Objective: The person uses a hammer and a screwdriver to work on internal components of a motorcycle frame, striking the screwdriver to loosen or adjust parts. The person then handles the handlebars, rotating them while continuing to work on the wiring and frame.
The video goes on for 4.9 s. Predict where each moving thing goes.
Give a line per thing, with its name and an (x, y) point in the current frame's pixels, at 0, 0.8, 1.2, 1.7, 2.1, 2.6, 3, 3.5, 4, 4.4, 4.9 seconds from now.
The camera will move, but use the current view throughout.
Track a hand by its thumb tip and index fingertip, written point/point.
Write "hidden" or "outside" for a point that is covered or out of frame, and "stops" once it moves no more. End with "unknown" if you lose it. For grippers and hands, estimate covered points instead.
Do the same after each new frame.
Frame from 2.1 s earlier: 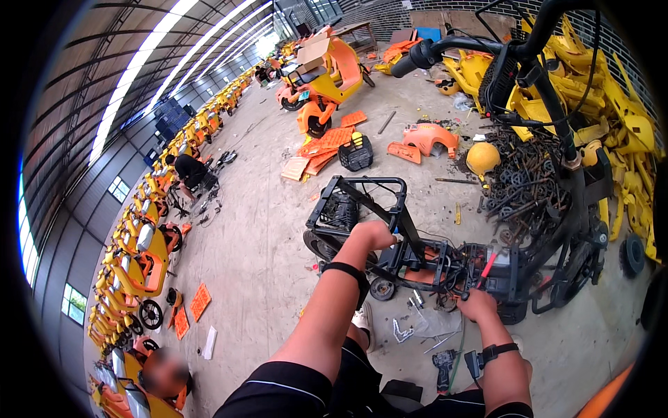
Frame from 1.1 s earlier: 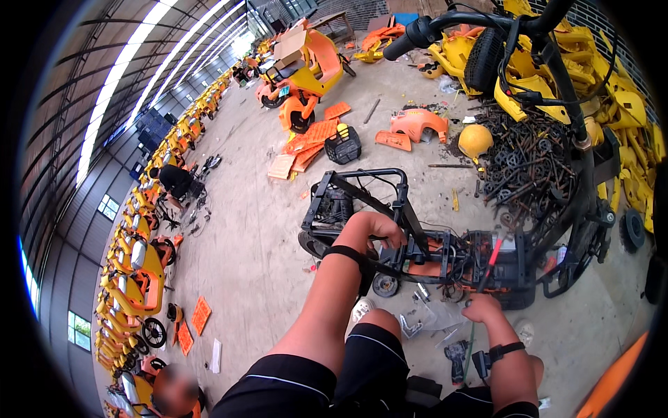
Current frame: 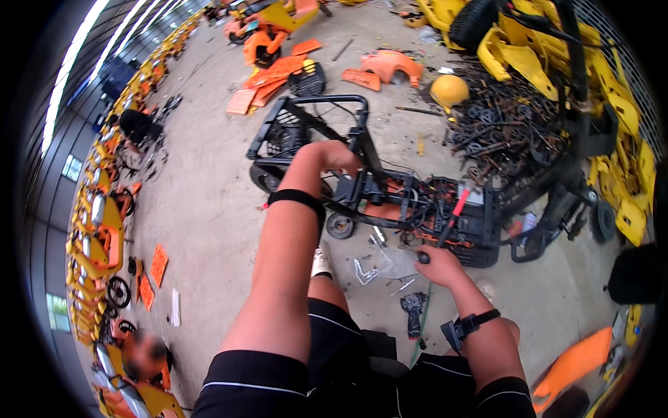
black-handled long screwdriver: (417, 254) (451, 221) (453, 221) (434, 221) (414, 234) (404, 236) (393, 244) (404, 231) (401, 232) (397, 230) (405, 231)
right hand: (418, 264)/(420, 252) (446, 221)/(452, 217) (447, 221)/(453, 216) (428, 226)/(435, 216) (409, 243)/(415, 229) (397, 248)/(403, 232) (386, 261)/(396, 243) (390, 270)/(392, 256) (380, 269)/(386, 254) (376, 269)/(380, 253) (389, 270)/(392, 249)

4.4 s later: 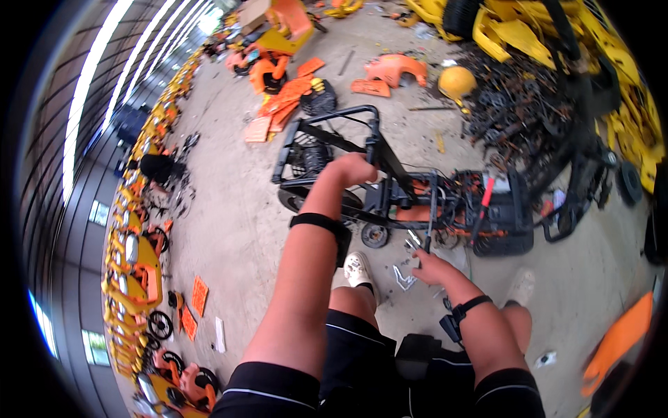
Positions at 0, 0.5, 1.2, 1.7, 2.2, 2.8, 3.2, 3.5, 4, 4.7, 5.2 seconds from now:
black-handled long screwdriver: (429, 230) (438, 230) (446, 231) (451, 235) (449, 229) (445, 232) (418, 239) (416, 240) (405, 243) (452, 229) (455, 231)
left hand: (372, 178)/(375, 170) (376, 178)/(374, 168) (375, 181)/(377, 170) (376, 182)/(378, 172) (376, 182)/(375, 171) (378, 179)/(378, 172) (377, 180)/(378, 173) (377, 181)/(377, 174) (376, 181)/(373, 174) (376, 169)/(366, 160) (373, 168)/(363, 156)
right hand: (414, 272)/(416, 256) (427, 272)/(428, 250) (450, 264)/(446, 246) (461, 247)/(455, 239) (452, 258)/(449, 245) (441, 266)/(443, 254) (404, 261)/(412, 252) (399, 257)/(406, 251) (397, 229)/(401, 231) (451, 255)/(453, 233) (461, 256)/(470, 253)

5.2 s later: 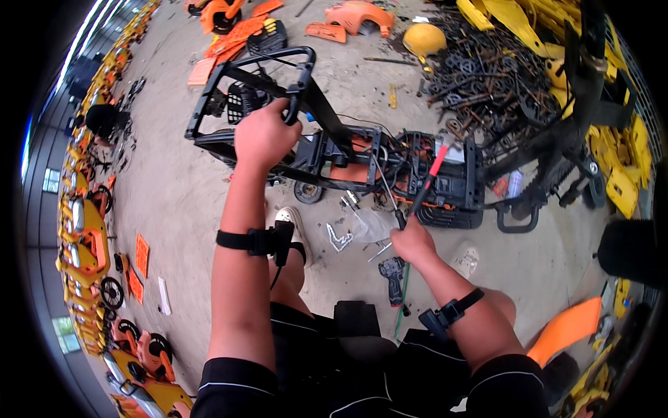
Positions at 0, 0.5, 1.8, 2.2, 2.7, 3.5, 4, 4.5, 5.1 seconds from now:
black-handled long screwdriver: (392, 201) (384, 203) (470, 186) (463, 173) (463, 180) hidden hidden hidden hidden
red and black claw hammer: (432, 175) (432, 175) (432, 175) (432, 175) (436, 169) (437, 209) (496, 160) (450, 189) (456, 208)
left hand: (296, 124)/(287, 108) (372, 224)/(358, 195) (384, 240)/(391, 221) (380, 242)/(388, 224) (382, 245)/(389, 225) (348, 153)/(345, 130) (323, 90)/(298, 102) (315, 101)/(298, 113) (310, 124)/(281, 93)
right hand: (397, 230)/(408, 226) (393, 247)/(400, 242) (466, 206)/(477, 202) (453, 191)/(464, 188) (427, 185)/(433, 192) (425, 213)/(426, 218) (457, 183)/(457, 169) (436, 175)/(433, 173) (442, 204)/(436, 197)

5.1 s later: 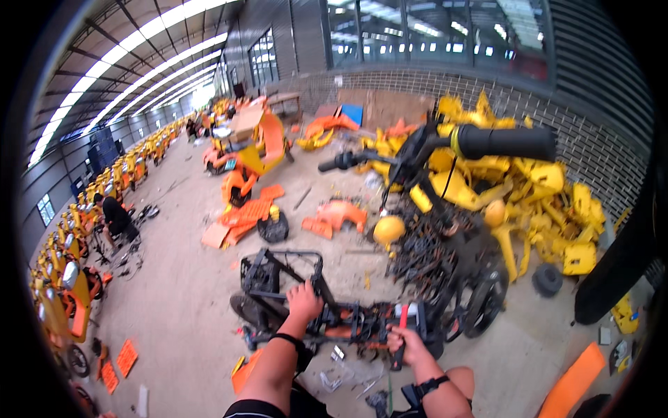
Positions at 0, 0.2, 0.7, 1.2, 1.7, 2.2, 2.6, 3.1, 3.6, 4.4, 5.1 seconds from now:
red and black claw hammer: (402, 329) (419, 334) (478, 392) (465, 395) (421, 385) (417, 394) (409, 395) (407, 393) (404, 399) stops
black motorcycle handlebar with steering column: (405, 165) (405, 165) (403, 172) (389, 176) (408, 173) (416, 173) stops
left hand: (321, 296)/(305, 278) (363, 239)/(338, 208) (530, 203)/(524, 186) (326, 274)/(321, 227) (328, 241)/(321, 225) (331, 234)/(320, 228) stops
right hand: (395, 330)/(392, 328) (416, 344)/(409, 338) (457, 416)/(455, 405) (448, 408)/(447, 397) (409, 395)/(407, 388) (404, 399)/(403, 397) (398, 400)/(394, 401) (396, 399)/(396, 402) (395, 403)/(391, 404) stops

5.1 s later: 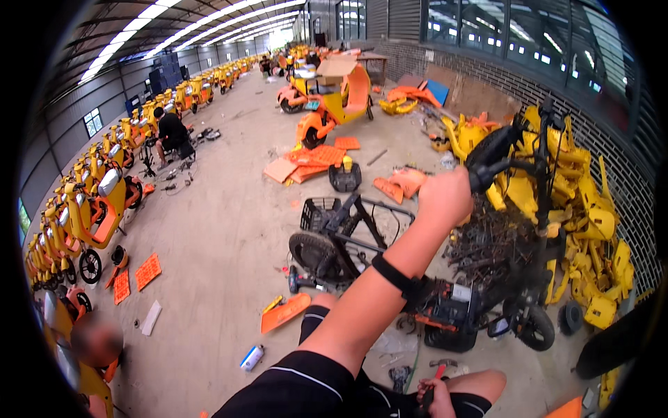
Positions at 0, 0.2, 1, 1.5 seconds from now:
left hand: (466, 194)/(460, 183) (463, 196)/(457, 186) (463, 200)/(455, 191) (463, 208)/(452, 195)
right hand: (428, 381)/(425, 381) (428, 384)/(422, 383) (416, 387)/(410, 385) (435, 390)/(433, 381)

